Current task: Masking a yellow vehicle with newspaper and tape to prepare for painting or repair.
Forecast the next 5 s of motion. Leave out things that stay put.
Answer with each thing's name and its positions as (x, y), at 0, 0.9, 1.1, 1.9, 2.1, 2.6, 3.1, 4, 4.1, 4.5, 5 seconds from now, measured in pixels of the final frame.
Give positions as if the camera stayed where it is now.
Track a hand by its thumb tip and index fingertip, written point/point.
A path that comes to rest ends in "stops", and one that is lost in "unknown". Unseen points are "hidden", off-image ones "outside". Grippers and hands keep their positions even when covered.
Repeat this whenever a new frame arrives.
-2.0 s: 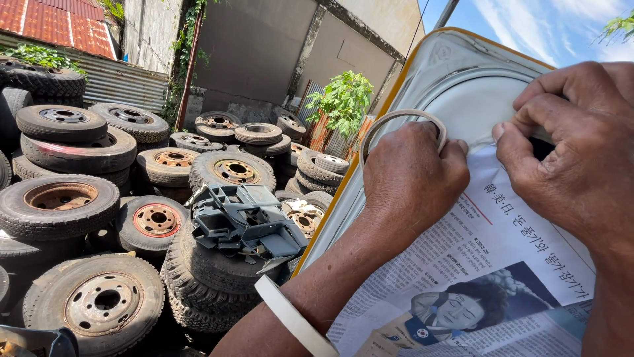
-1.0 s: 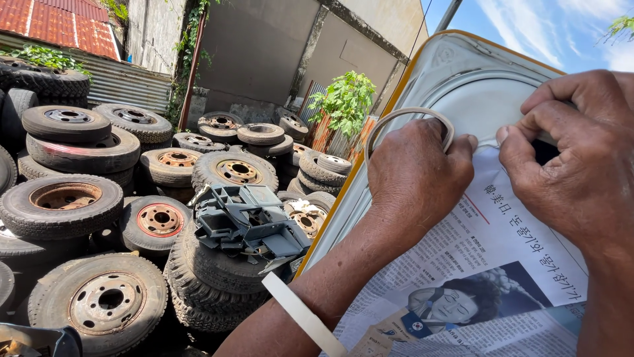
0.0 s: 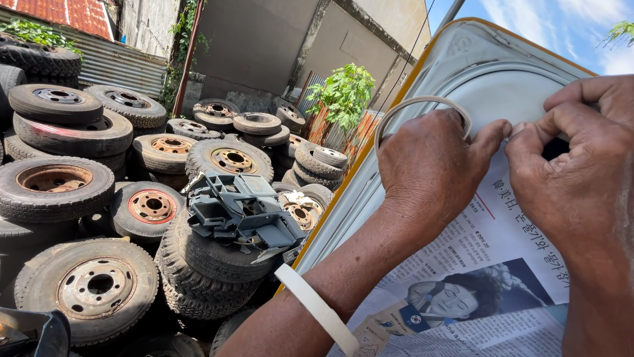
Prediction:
thin masking tape roll: (423, 124) (429, 121) (431, 121) (428, 120) (428, 122) (432, 123) (417, 132) (374, 194) (373, 197) (373, 197) (374, 216)
Korean newspaper sheet: (475, 258) (480, 261) (479, 262) (479, 265) (481, 266) (484, 267) (479, 266) (468, 276) (470, 276) (477, 281) (495, 282)
left hand: (506, 127)/(459, 149) (514, 128)/(467, 148) (516, 131)/(470, 154) (517, 133)/(466, 154) (518, 134)/(468, 157) (521, 136)/(471, 157) (491, 134)/(456, 162) (426, 208)/(406, 213) (424, 210)/(408, 219) (425, 204)/(411, 219) (428, 224)/(421, 233)
right hand: (527, 130)/(539, 144) (557, 145)/(564, 157) (542, 138)/(552, 157) (553, 149)/(555, 162) (576, 143)/(574, 157) (565, 136)/(568, 142) (547, 138)/(565, 137) (507, 141)/(538, 118) (507, 142)/(540, 118) (517, 140)/(551, 118) (531, 147)/(535, 142)

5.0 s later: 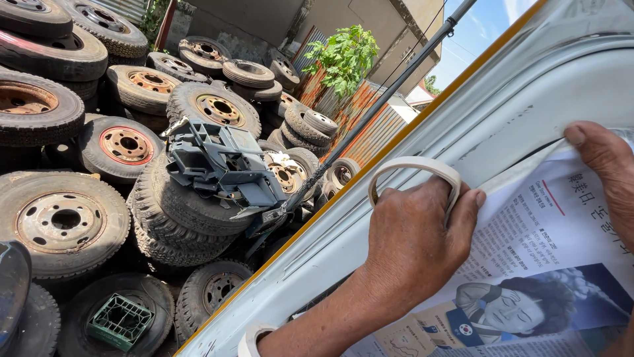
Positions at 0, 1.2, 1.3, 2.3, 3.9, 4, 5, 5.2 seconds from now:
thin masking tape roll: (414, 183) (414, 181) (416, 184) (423, 199) (384, 232) (385, 229) (394, 222) (396, 223)
Korean newspaper sheet: (515, 266) (508, 265) (510, 267) (521, 271) (515, 282) (510, 278) (493, 278) (491, 279)
left hand: (480, 200)/(463, 208) (472, 195)/(453, 210) (474, 198)/(455, 212) (477, 208)/(460, 230) (432, 237)/(423, 241) (433, 236)/(425, 240) (441, 231)/(429, 245) (443, 232)/(428, 246)
right hand: (577, 137)/(573, 133) (560, 141)/(541, 150) (558, 145)/(545, 151) (559, 160)/(540, 169) (573, 157)/(567, 159) (585, 147)/(575, 153) (519, 200)/(518, 196) (506, 203)/(511, 209)

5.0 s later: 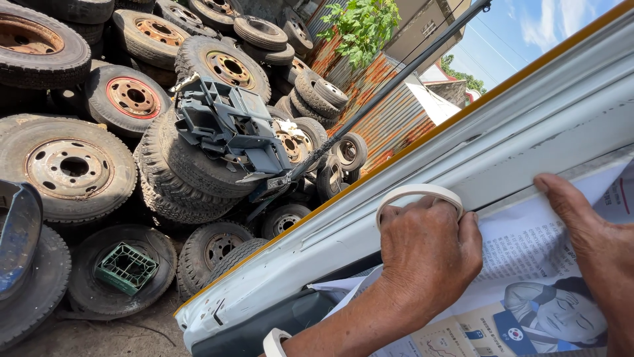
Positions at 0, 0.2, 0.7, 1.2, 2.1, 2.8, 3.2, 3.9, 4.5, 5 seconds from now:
thin masking tape roll: (419, 207) (421, 208) (421, 205) (417, 208) (348, 252) (338, 257) (340, 254) (343, 255) (338, 269) (340, 261)
Korean newspaper sheet: (515, 276) (515, 276) (510, 277) (529, 275) (473, 295) (458, 303) (451, 305) (453, 309) (444, 310) (440, 312)
left hand: (472, 222)/(454, 235) (474, 224)/(453, 236) (474, 223)/(452, 236) (470, 225)/(453, 234) (399, 259)/(391, 261) (380, 262)/(374, 272) (381, 260)/(374, 269) (385, 261)/(378, 267) (378, 274)/(370, 291) (380, 269)/(368, 277)
right hand: (555, 197)/(551, 192) (541, 199)/(544, 205) (498, 209)/(602, 158) (576, 173)/(581, 175) (556, 225)/(541, 203) (502, 222)/(492, 218) (479, 227)/(483, 230) (491, 245)/(486, 229) (485, 263)/(470, 241) (467, 275)/(450, 249)

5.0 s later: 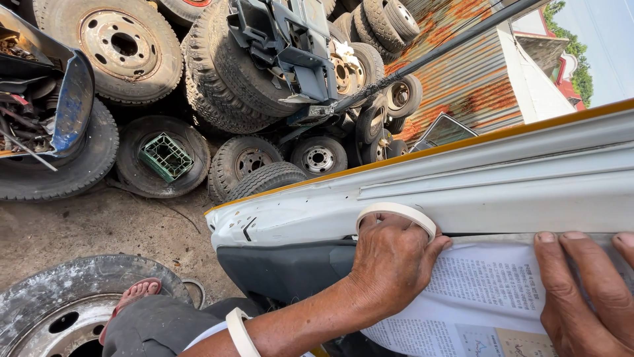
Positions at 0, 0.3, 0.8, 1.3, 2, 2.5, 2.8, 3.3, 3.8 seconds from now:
thin masking tape roll: (396, 222) (397, 221) (398, 220) (396, 219) (329, 237) (316, 229) (320, 226) (325, 223) (323, 235)
Korean newspaper sheet: (505, 315) (496, 315) (491, 316) (479, 316) (452, 307) (439, 297) (431, 296) (419, 297) (413, 298)
left hand: (447, 247)/(426, 250) (447, 246)/(425, 252) (446, 242)/(426, 248) (447, 238)/(427, 246) (373, 252)/(366, 251) (355, 242)/(349, 241) (358, 239)/(351, 238) (361, 237)/(353, 238) (360, 247)/(354, 246)
right hand: (549, 282)/(542, 248) (530, 283)/(522, 252) (522, 283)/(515, 252) (477, 267)/(478, 245) (472, 274)/(468, 251) (461, 265)/(460, 245) (450, 268)/(448, 247) (423, 262)/(424, 239) (408, 258)/(410, 238)

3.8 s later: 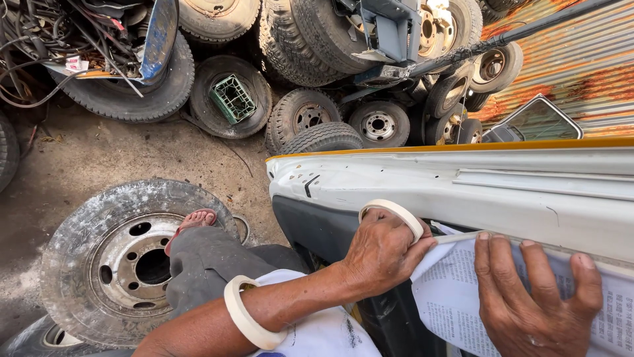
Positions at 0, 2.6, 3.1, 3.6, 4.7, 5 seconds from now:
thin masking tape roll: (391, 220) (369, 216) (373, 212) (383, 201) (388, 201) (389, 199)
Korean newspaper sheet: (485, 317) (533, 319) (551, 332) (533, 322) (512, 317) (505, 313)
left hand: (434, 244)/(425, 240) (412, 249)/(405, 250) (415, 247)/(406, 248) (423, 231)/(412, 235) (428, 227)/(412, 238) (430, 225)/(412, 237)

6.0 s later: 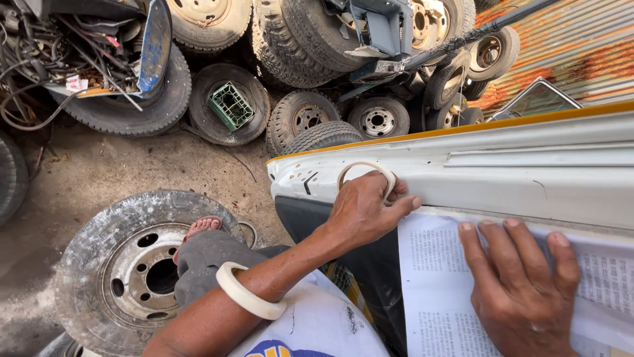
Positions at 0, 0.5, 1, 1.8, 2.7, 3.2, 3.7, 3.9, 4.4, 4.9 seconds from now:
thin masking tape roll: (367, 181) (401, 187) (423, 206) (375, 189) (376, 199) (374, 205) (387, 190) (386, 171) (385, 178) (389, 177)
Korean newspaper sheet: (490, 302) (525, 302) (559, 313) (587, 265) (545, 253) (593, 255) (594, 251) (593, 250) (567, 255) (586, 250)
left hand: (415, 203)/(400, 204) (421, 223)/(427, 214) (436, 248)/(452, 240) (400, 197)/(394, 194) (406, 191)/(401, 191) (406, 185)/(403, 188) (409, 194)/(413, 190) (403, 203)/(408, 190) (413, 197)/(414, 187) (414, 212)/(407, 198)
right hand: (483, 256)/(470, 236) (438, 355)/(443, 335) (404, 327)/(425, 311) (523, 279)/(532, 266) (442, 279)/(453, 269) (545, 256)/(556, 254) (532, 274)/(544, 276) (525, 281)/(535, 286) (458, 284)/(490, 274) (500, 274)/(520, 273)

